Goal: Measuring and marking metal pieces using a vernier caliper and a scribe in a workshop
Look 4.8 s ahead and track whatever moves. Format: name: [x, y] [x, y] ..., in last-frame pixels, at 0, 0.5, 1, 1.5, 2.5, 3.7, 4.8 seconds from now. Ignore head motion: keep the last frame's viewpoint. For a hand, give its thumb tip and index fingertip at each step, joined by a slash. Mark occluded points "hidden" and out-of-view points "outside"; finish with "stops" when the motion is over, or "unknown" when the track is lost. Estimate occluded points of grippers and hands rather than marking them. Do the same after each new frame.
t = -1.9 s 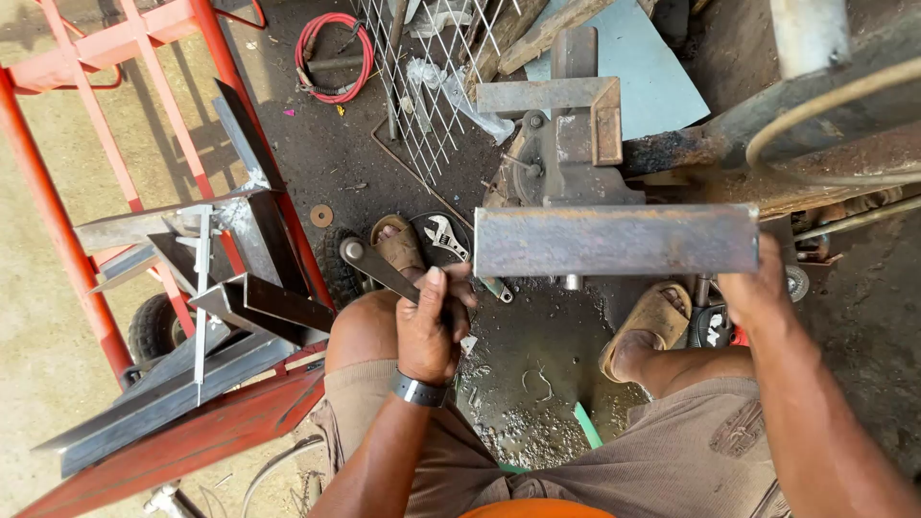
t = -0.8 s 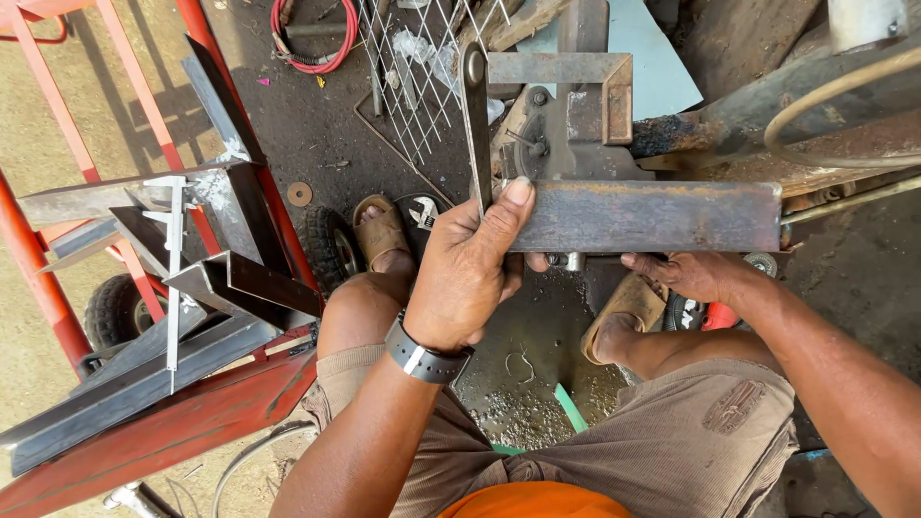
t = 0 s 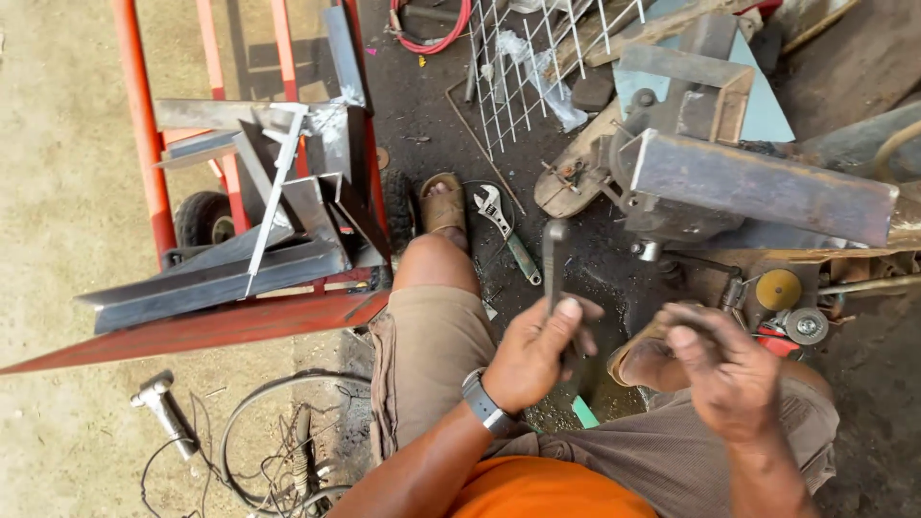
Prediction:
silver vernier caliper: [279, 184] [279, 184] [283, 177] [276, 161] [579, 338] [705, 463] [686, 438]
flat tapered steel scribe: [554, 288] [618, 348] [723, 405] [714, 414] [723, 393] [733, 472] [713, 442]
left hand: [573, 306]/[598, 318] [591, 428]/[589, 379] [277, 232]/[250, 231] [272, 215]/[263, 219] [653, 425]/[645, 412] [647, 434]/[571, 417] [681, 419]/[600, 395]
right hand: [677, 334]/[673, 311] [618, 362]/[591, 351] [719, 395]/[703, 379] [707, 398]/[696, 395] [699, 397]/[686, 354] [697, 460]/[690, 432] [646, 455]/[690, 407]

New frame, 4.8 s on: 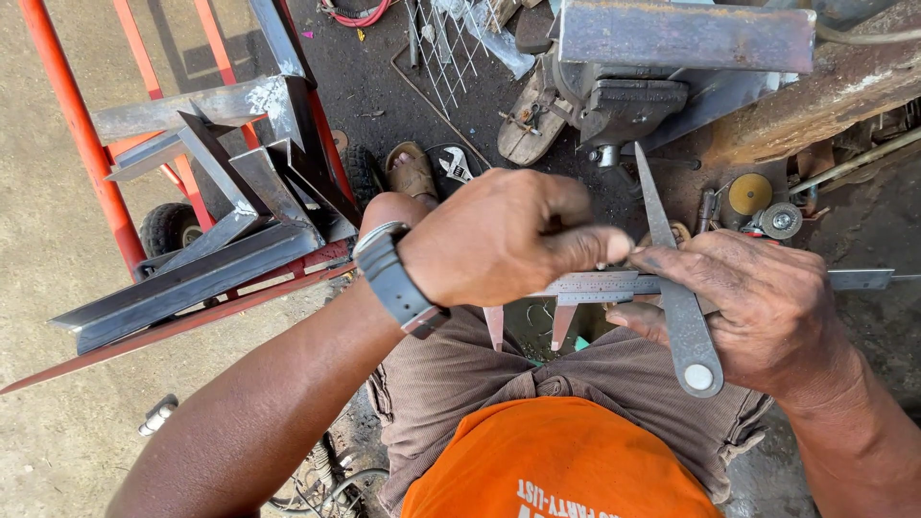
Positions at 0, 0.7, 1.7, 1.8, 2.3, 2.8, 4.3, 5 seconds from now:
silver vernier caliper: [648, 283] [636, 273] [632, 269] [633, 269] [621, 268] [612, 265] [583, 274] [588, 268]
flat tapered steel scribe: [673, 281] [668, 269] [667, 262] [668, 262] [666, 261] [661, 258] [688, 261] [685, 255]
left hand: [629, 246]/[558, 257] [504, 287]/[511, 301] [506, 291]/[515, 296] [506, 290]/[514, 297] [498, 289]/[501, 304] [486, 283]/[488, 312] [434, 290]/[441, 319] [479, 287]/[445, 249]
right hand: [616, 313]/[647, 254] [606, 297]/[635, 242] [611, 294]/[636, 240] [611, 294]/[635, 240] [599, 291]/[636, 239] [588, 290]/[629, 238] [622, 295]/[656, 248] [625, 286]/[656, 246]

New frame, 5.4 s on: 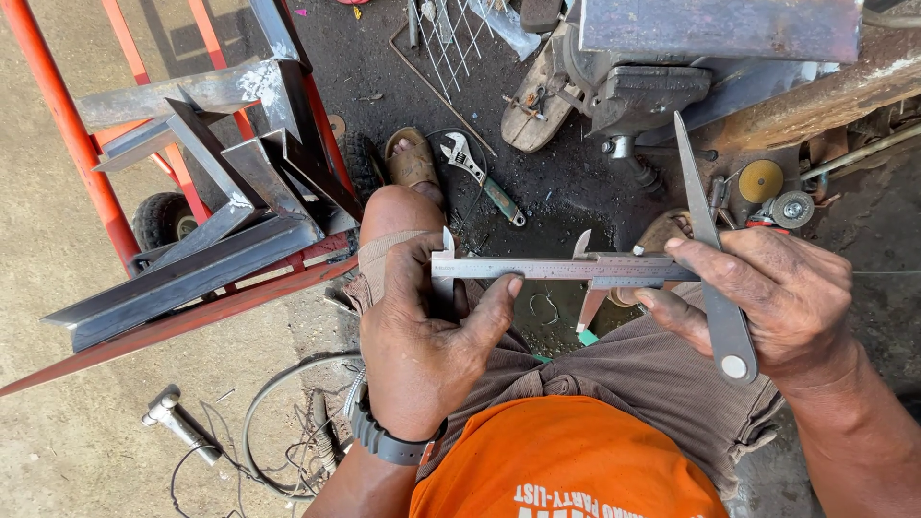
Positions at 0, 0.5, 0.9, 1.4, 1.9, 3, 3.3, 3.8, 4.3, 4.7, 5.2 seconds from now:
silver vernier caliper: [607, 269] [604, 262] [597, 258] [573, 251] [563, 253] [560, 255] [559, 254] [558, 252] [557, 250] [558, 248] [538, 197]
flat tapered steel scribe: [709, 259] [703, 251] [698, 246] [719, 236] [722, 233] [712, 235] [708, 235] [708, 233] [703, 231] [702, 230] [702, 224]
left hand: [510, 285]/[458, 256] [507, 276]/[450, 253] [500, 275]/[435, 251] [472, 267]/[404, 247] [459, 269]/[392, 252] [456, 268]/[388, 253] [454, 270]/[391, 253] [455, 267]/[391, 250] [454, 267]/[387, 250] [453, 265]/[388, 250] [356, 263]/[337, 211]
right hand: [636, 291]/[678, 245] [628, 284]/[673, 238] [625, 279]/[667, 233] [644, 267]/[686, 221] [653, 268]/[691, 221] [668, 268]/[683, 231] [668, 267]/[679, 231] [669, 265]/[679, 228] [666, 263]/[673, 226] [663, 263]/[673, 224] [642, 250]/[683, 210]

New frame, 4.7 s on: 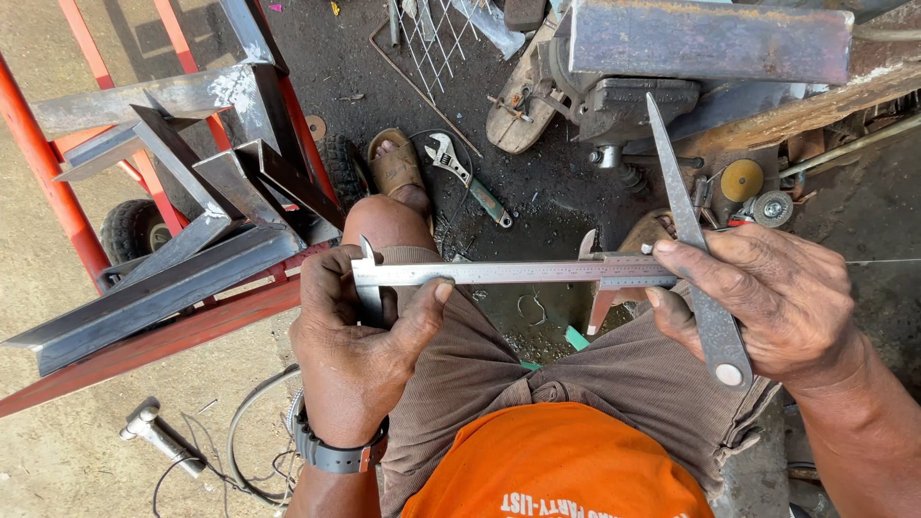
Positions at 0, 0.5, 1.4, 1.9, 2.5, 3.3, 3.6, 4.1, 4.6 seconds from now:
silver vernier caliper: [550, 270] [528, 219] [519, 13] [570, 29] [563, 37] [569, 38] stops
flat tapered steel scribe: [694, 252] [694, 248] [622, 290] [602, 266] [596, 258] [589, 257] [588, 255] [587, 253] [581, 250]
left hand: [441, 289]/[373, 275] [340, 298]/[318, 239] [456, 59]/[435, 119] [547, 28]/[456, 37] [550, 34]/[463, 53] [554, 40]/[464, 48] [553, 40]/[458, 45] [557, 39]/[466, 52] [563, 39]/[473, 53]
right hand: [655, 284]/[665, 246] [634, 272]/[676, 234] [593, 302]/[602, 278] [578, 277]/[587, 257] [573, 269]/[582, 248] [570, 267]/[576, 248] [569, 266]/[574, 246] [566, 263]/[572, 245] [563, 259]/[566, 243]

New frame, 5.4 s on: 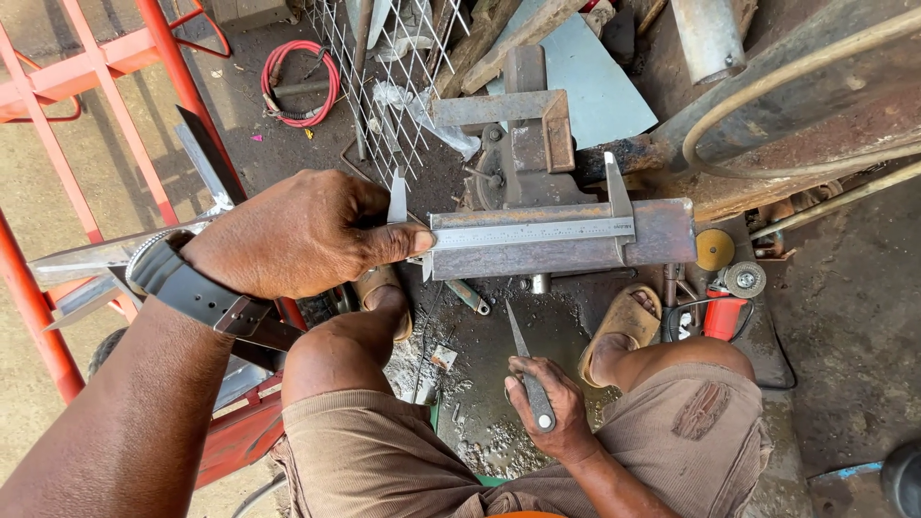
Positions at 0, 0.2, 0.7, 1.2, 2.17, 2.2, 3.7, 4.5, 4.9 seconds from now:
silver vernier caliper: [443, 239] [442, 238] [443, 238] [445, 237] [443, 236] [443, 237] [431, 370] [466, 510] [459, 514]
flat tapered steel scribe: [528, 371] [526, 370] [528, 371] [528, 371] [528, 369] [527, 370] [536, 457] [595, 508] [584, 491]
left hand: [433, 240]/[353, 256] [431, 242]/[351, 257] [433, 239]/[354, 257] [435, 241]/[354, 256] [434, 241]/[358, 257] [435, 241]/[356, 257] [490, 450]/[482, 433] outside/[443, 489] outside/[441, 502]
right hand: [511, 383]/[513, 363] [510, 382]/[512, 363] [509, 382]/[511, 362] [509, 382]/[511, 362] [510, 382]/[512, 361] [510, 381]/[512, 361] [506, 467]/[510, 442] outside/[558, 486] outside/[552, 480]

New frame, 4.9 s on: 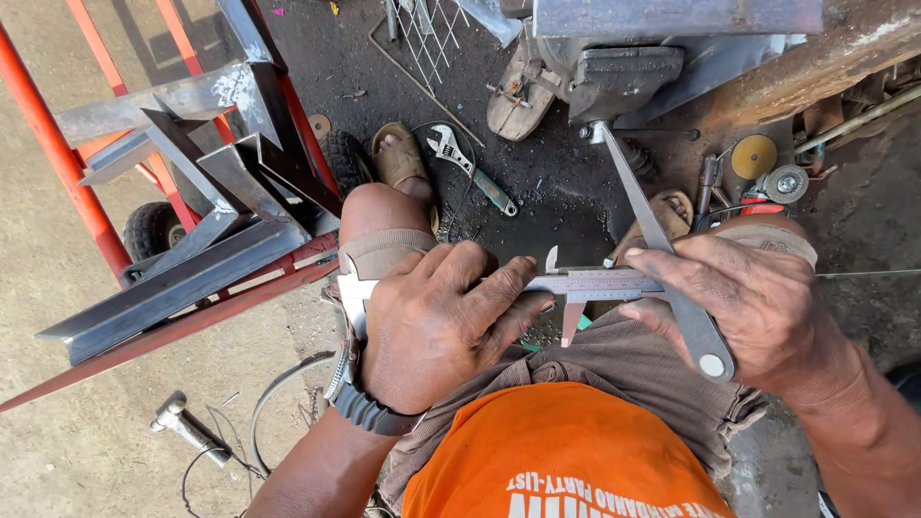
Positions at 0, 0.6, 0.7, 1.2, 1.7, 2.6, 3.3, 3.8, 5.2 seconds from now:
flat tapered steel scribe: [666, 263] [678, 262] [683, 262] [688, 262] [678, 263] stops
left hand: [545, 299]/[528, 262] [550, 299]/[522, 265] [542, 296]/[511, 264] [544, 302]/[502, 283] [547, 305]/[509, 280] [556, 299]/[499, 285] [557, 300]/[490, 286] stops
right hand: [623, 308]/[635, 253] [636, 302]/[644, 250] [642, 302]/[651, 251] [645, 298]/[656, 249] [639, 306]/[650, 257] stops

